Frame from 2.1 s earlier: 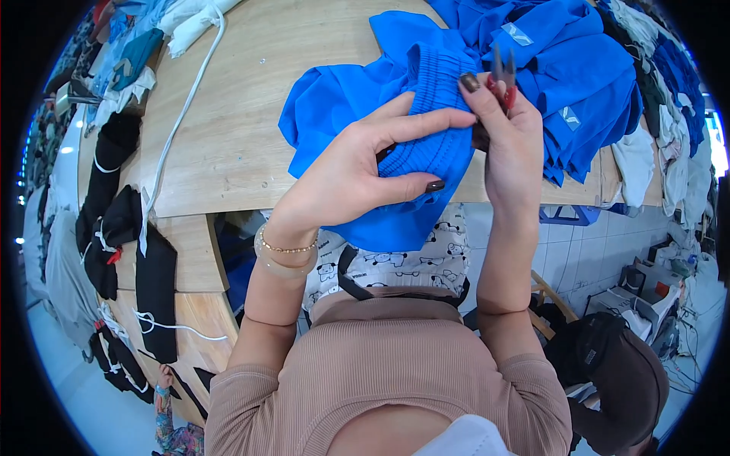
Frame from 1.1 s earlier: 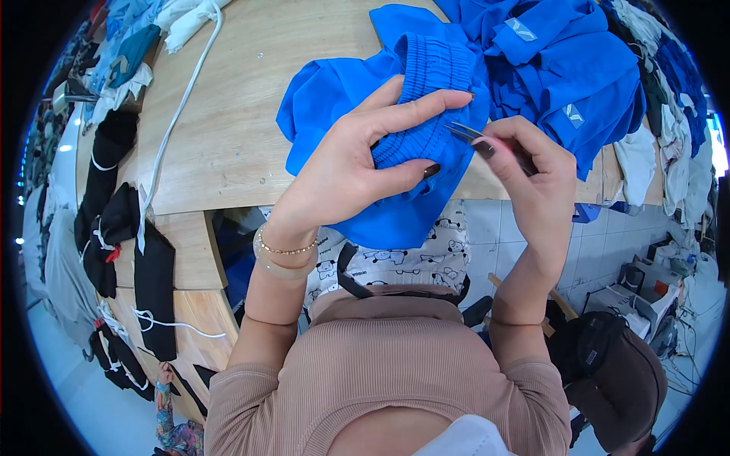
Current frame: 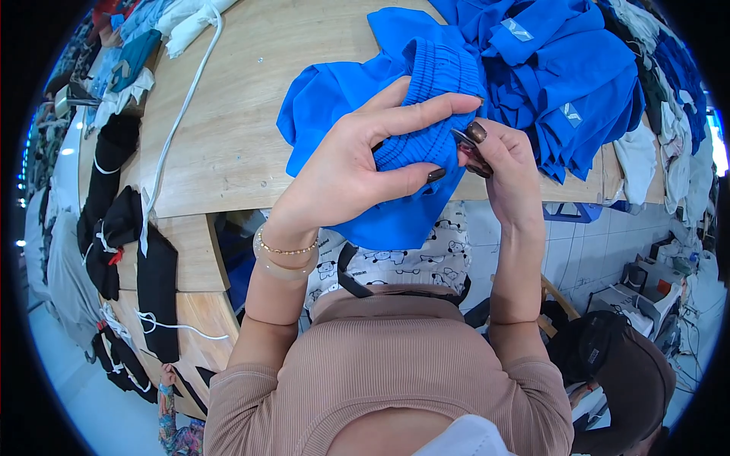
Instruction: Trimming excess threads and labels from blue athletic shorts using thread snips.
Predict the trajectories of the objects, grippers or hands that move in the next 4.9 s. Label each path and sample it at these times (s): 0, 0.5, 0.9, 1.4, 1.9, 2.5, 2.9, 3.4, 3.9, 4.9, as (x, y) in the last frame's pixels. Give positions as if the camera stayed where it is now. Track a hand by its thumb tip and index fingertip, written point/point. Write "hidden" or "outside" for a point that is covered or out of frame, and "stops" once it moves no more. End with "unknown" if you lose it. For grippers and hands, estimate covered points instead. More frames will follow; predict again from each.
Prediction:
red thread snips: (476, 150) (489, 138) (491, 152) (490, 152) (471, 155) (485, 154) (474, 150) (476, 150) (476, 153) (503, 143)
left hand: (419, 177)/(466, 115) (419, 172)/(461, 115) (417, 167)/(463, 107) (416, 167)/(461, 109) (418, 173)/(463, 114) (423, 162)/(465, 105) (426, 163)/(466, 106) (423, 166)/(466, 106) (419, 175)/(466, 121) (427, 177)/(467, 110)
right hand: (474, 130)/(452, 143) (492, 126)/(472, 135) (470, 154)/(478, 151) (468, 152)/(476, 144) (474, 133)/(450, 158) (492, 134)/(482, 162) (472, 137)/(485, 165) (475, 130)/(467, 155) (474, 131)/(457, 161) (478, 126)/(482, 118)

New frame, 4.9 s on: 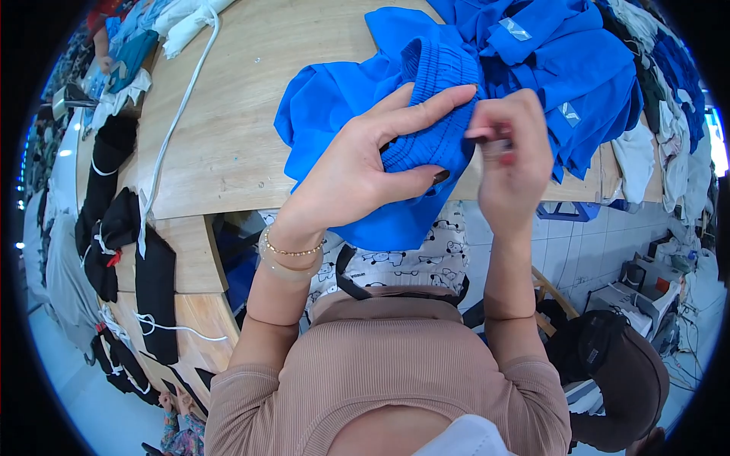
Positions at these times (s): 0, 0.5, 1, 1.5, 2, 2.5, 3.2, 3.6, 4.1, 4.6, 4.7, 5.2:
red thread snips: (502, 144) (497, 148) (495, 111) (485, 106) (494, 147) (487, 144) (491, 146) (543, 132) (497, 108) (466, 99) (464, 105) (469, 186)
left hand: (426, 178)/(466, 110) (423, 174)/(465, 105) (437, 182)/(459, 74) (430, 162)/(456, 129) (430, 156)/(465, 99) (431, 156)/(466, 97) (435, 160)/(467, 99) (441, 158)/(455, 87) (446, 166)/(447, 98) (416, 177)/(424, 155) (413, 178)/(417, 156) (395, 154)/(407, 136)
right hand: (477, 126)/(481, 118) (479, 150)/(493, 127) (470, 106)/(461, 109) (485, 97)/(470, 97) (480, 149)/(488, 142) (477, 149)/(485, 141) (477, 147)/(483, 141) (494, 132)/(502, 119) (460, 111)/(470, 105) (430, 111)/(443, 101) (427, 121)/(440, 109) (445, 152)/(437, 125)

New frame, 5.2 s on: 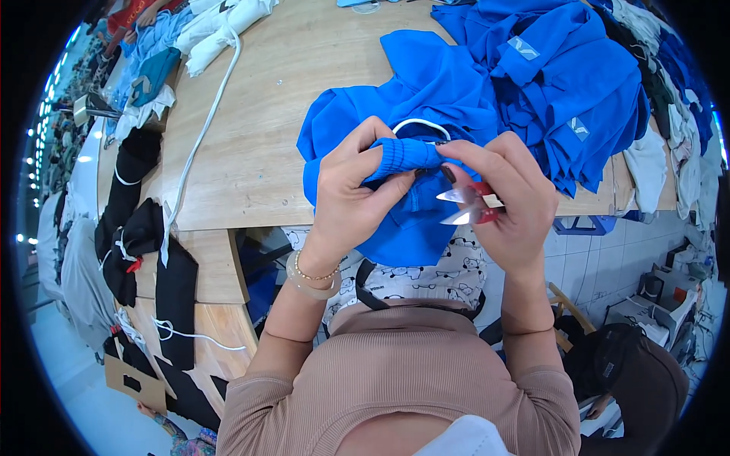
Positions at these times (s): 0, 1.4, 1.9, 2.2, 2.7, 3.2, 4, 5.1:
red thread snips: (479, 204) (496, 169) (488, 139) (493, 137) (485, 175) (478, 186) (486, 178) (481, 185)
left hand: (412, 175)/(422, 159) (441, 180)/(439, 157) (440, 180)/(442, 153) (436, 186)/(440, 164) (405, 170)/(419, 160) (402, 170)/(413, 167) (421, 187)/(425, 166) (418, 177)/(426, 160)
right hand: (457, 173)/(449, 149) (459, 153)/(467, 140) (462, 136)/(456, 135) (456, 140)/(461, 152) (476, 177)/(477, 170) (465, 190)/(466, 187) (470, 183)/(473, 179) (471, 189)/(475, 184)

